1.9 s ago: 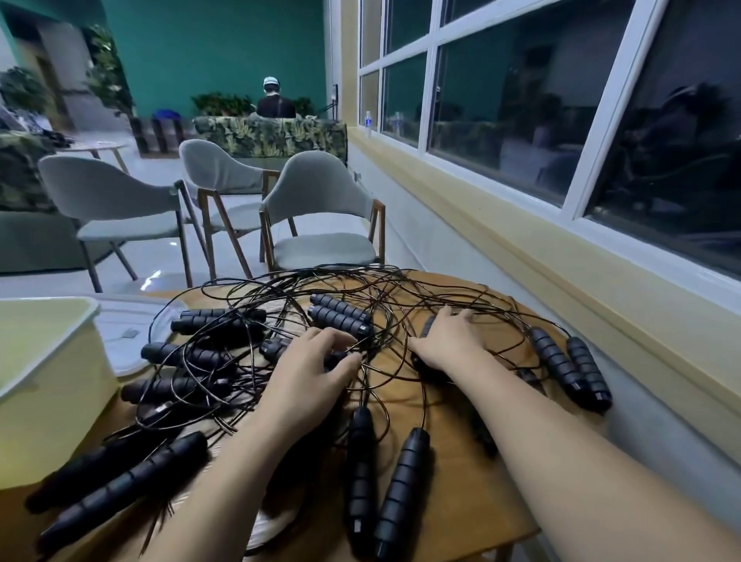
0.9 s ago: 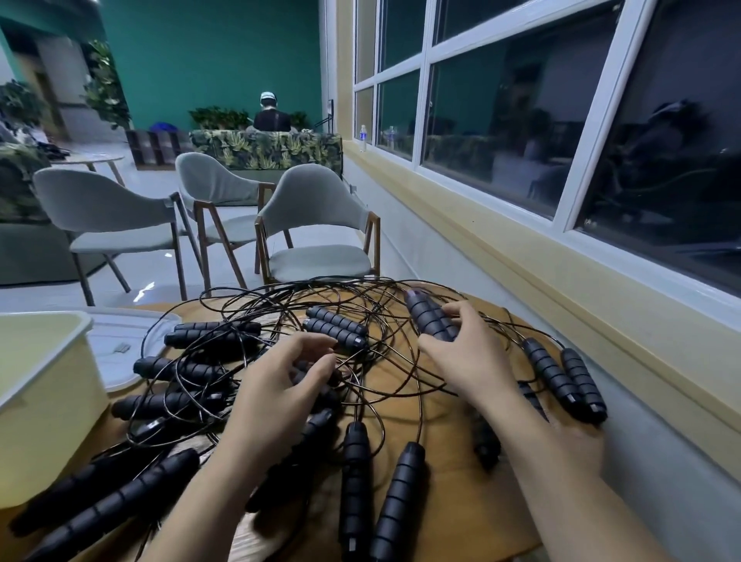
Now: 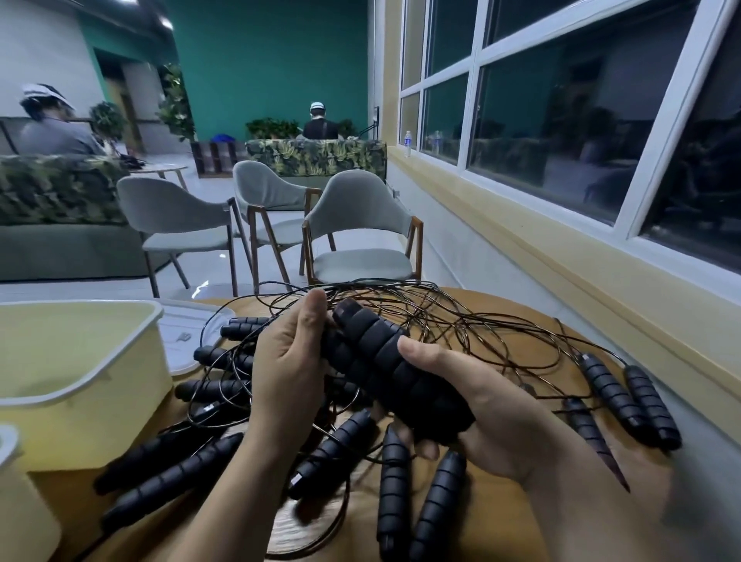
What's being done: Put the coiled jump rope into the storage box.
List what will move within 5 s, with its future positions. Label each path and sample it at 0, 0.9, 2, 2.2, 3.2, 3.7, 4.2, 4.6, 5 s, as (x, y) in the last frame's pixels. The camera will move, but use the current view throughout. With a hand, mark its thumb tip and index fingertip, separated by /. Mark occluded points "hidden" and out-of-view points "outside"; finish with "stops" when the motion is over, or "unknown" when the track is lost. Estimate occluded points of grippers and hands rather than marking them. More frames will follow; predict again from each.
black jump rope with foam handles: (394, 371) (416, 323) (437, 329) (414, 378) (442, 309) (429, 330) (412, 419) (421, 333) (468, 267)
left hand: (314, 292)/(343, 332) (402, 347)/(404, 359) (400, 349)/(393, 362) (391, 348)/(379, 350) (411, 345)/(400, 368) (394, 341)/(392, 362) (390, 357)/(385, 361) (386, 332)/(372, 377) (397, 334)/(409, 356)
right hand: (400, 346)/(367, 379) (434, 325)/(398, 324) (430, 341)/(444, 335) (410, 398)/(421, 384) (448, 319)/(442, 313) (416, 348)/(417, 298) (428, 433)/(390, 403) (457, 346)/(413, 323) (480, 272)/(473, 230)

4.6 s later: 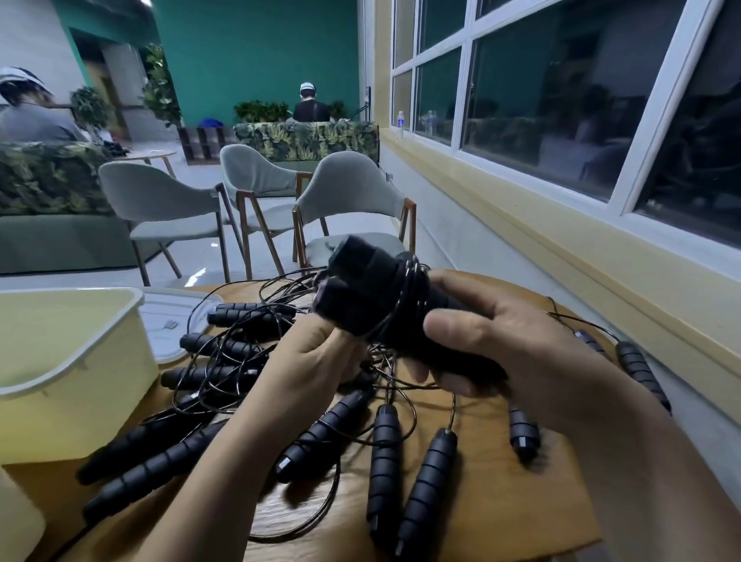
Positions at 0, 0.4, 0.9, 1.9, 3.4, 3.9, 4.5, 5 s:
black jump rope with foam handles: (405, 311) (453, 241) (452, 280) (439, 365) (430, 371) (446, 399) (424, 286) (476, 231)
left hand: (370, 311)/(356, 358) (381, 314)/(395, 336) (393, 329)/(393, 347) (383, 329)/(396, 333) (403, 339)/(398, 343) (387, 321)/(387, 331) (386, 319)/(386, 348) (390, 336)/(400, 338)
right hand: (439, 321)/(395, 300) (464, 244)/(458, 200) (431, 289)/(453, 234) (454, 368)/(402, 350) (419, 382)/(405, 328) (468, 394)/(415, 399) (438, 294)/(400, 282) (500, 242)/(456, 238)

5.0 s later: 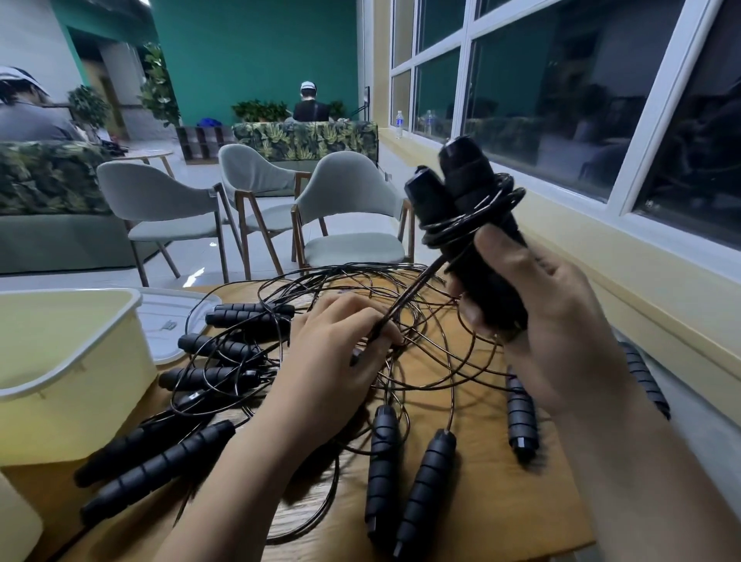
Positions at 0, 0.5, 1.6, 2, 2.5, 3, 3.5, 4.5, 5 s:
black jump rope with foam handles: (475, 232) (487, 233) (392, 374) (384, 378) (433, 281) (394, 284) (316, 315) outside outside
left hand: (388, 337)/(398, 339) (372, 322)/(382, 324) (371, 331)/(371, 326) (361, 329)/(368, 336) (403, 344)/(413, 375) (396, 336)/(401, 339) (313, 350)/(319, 344) outside outside
right hand: (498, 243)/(455, 239) (497, 241)/(475, 255) (407, 328)/(449, 394) (405, 318)/(422, 399) (476, 252)/(450, 291) (419, 280)/(430, 279) (312, 343)/(353, 311) outside outside

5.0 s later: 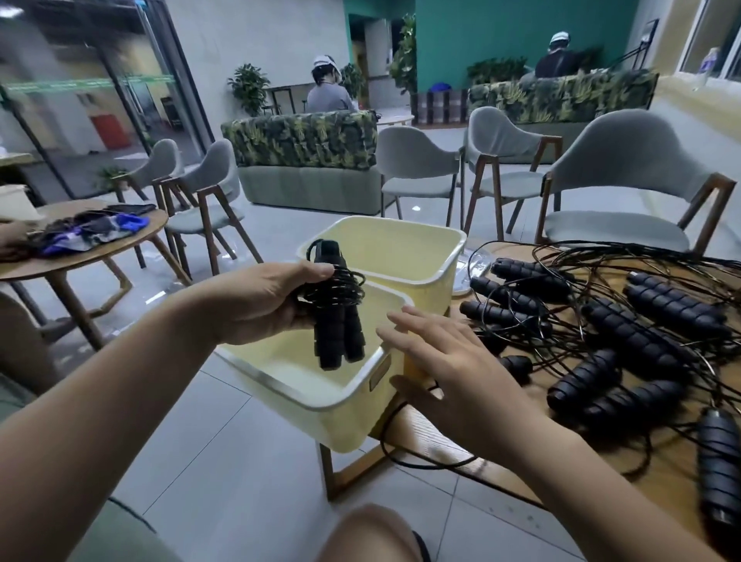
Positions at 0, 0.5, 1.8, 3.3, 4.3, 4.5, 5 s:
black jump rope with foam handles: (333, 304) (337, 350) (355, 366) hidden hidden hidden hidden
left hand: (329, 271)/(346, 284) (339, 328)/(342, 346) (350, 315)/(355, 312) outside outside outside outside
right hand: (398, 375)/(385, 329) (410, 359)/(387, 312) (429, 367)/(402, 304) outside outside outside outside

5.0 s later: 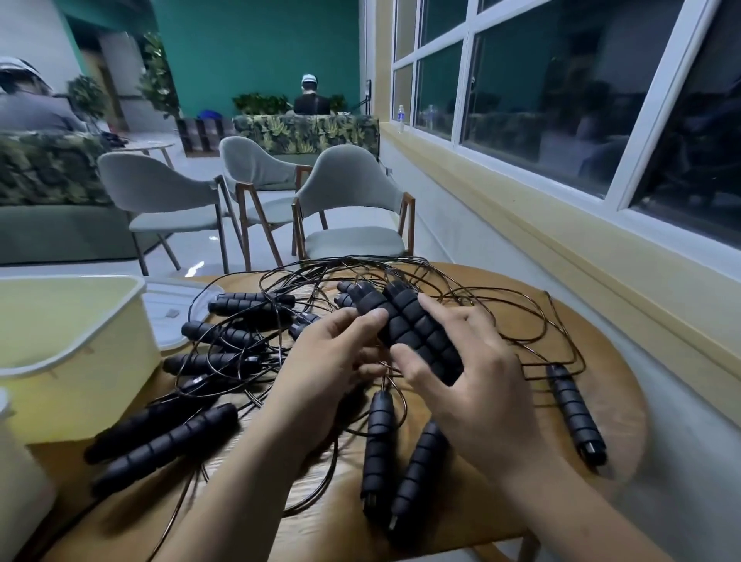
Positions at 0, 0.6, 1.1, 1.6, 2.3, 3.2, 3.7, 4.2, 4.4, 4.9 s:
black jump rope with foam handles: (411, 331) (411, 343) (412, 334) (408, 346) (396, 303) (430, 299) (453, 305) (425, 403) (424, 395) (448, 296)
left hand: (385, 315)/(392, 323) (389, 328)/(393, 331) (395, 325)/(398, 329) (330, 272)/(365, 311) (365, 288)/(372, 329) (404, 316)/(399, 382) (403, 330)/(386, 350) (400, 358)/(366, 355) (396, 335)/(380, 359) (399, 310)/(410, 354)
right hand: (406, 346)/(424, 297) (431, 330)/(422, 298) (392, 365)/(425, 295) (411, 392)/(395, 336) (400, 333)/(386, 297) (439, 317)/(411, 289) (442, 340)/(435, 284) (445, 440)/(418, 412) (453, 451)/(420, 415) (470, 304)/(442, 294)

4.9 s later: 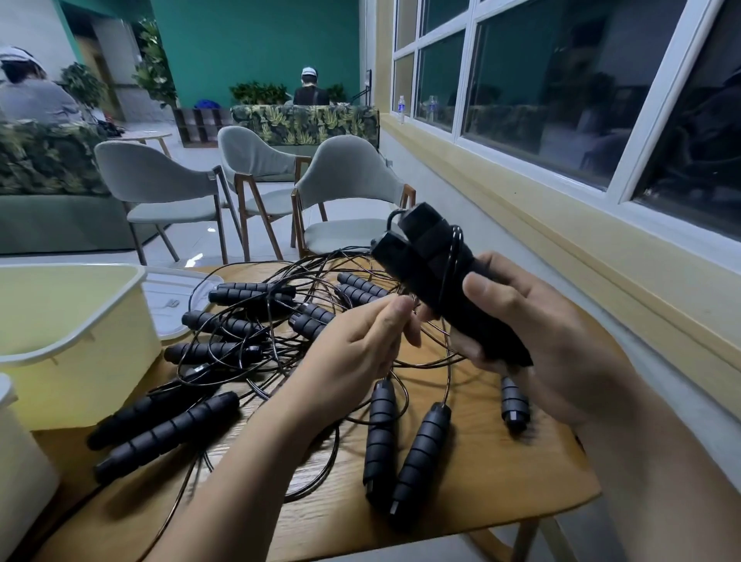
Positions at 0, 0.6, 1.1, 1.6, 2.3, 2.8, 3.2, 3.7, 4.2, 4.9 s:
black jump rope with foam handles: (452, 284) (459, 279) (423, 388) (423, 354) (444, 265) (448, 275) (423, 336) (411, 415) (480, 253) (465, 264)
left hand: (402, 298)/(413, 342) (413, 296)/(396, 334) (420, 311)/(413, 320) (398, 322)/(387, 332) (413, 302)/(415, 336) (400, 291)/(387, 329) (414, 308)/(373, 342) (437, 324)/(394, 361) (403, 284)/(412, 324) (433, 307)/(404, 333)
right hand: (475, 291)/(446, 282) (436, 297)/(454, 271) (425, 415)/(416, 378) (464, 379)/(432, 352) (464, 275)/(470, 280) (437, 292)/(457, 285) (409, 352)/(428, 330) (439, 429)/(437, 399) (505, 248)/(443, 253) (453, 278)/(479, 262)

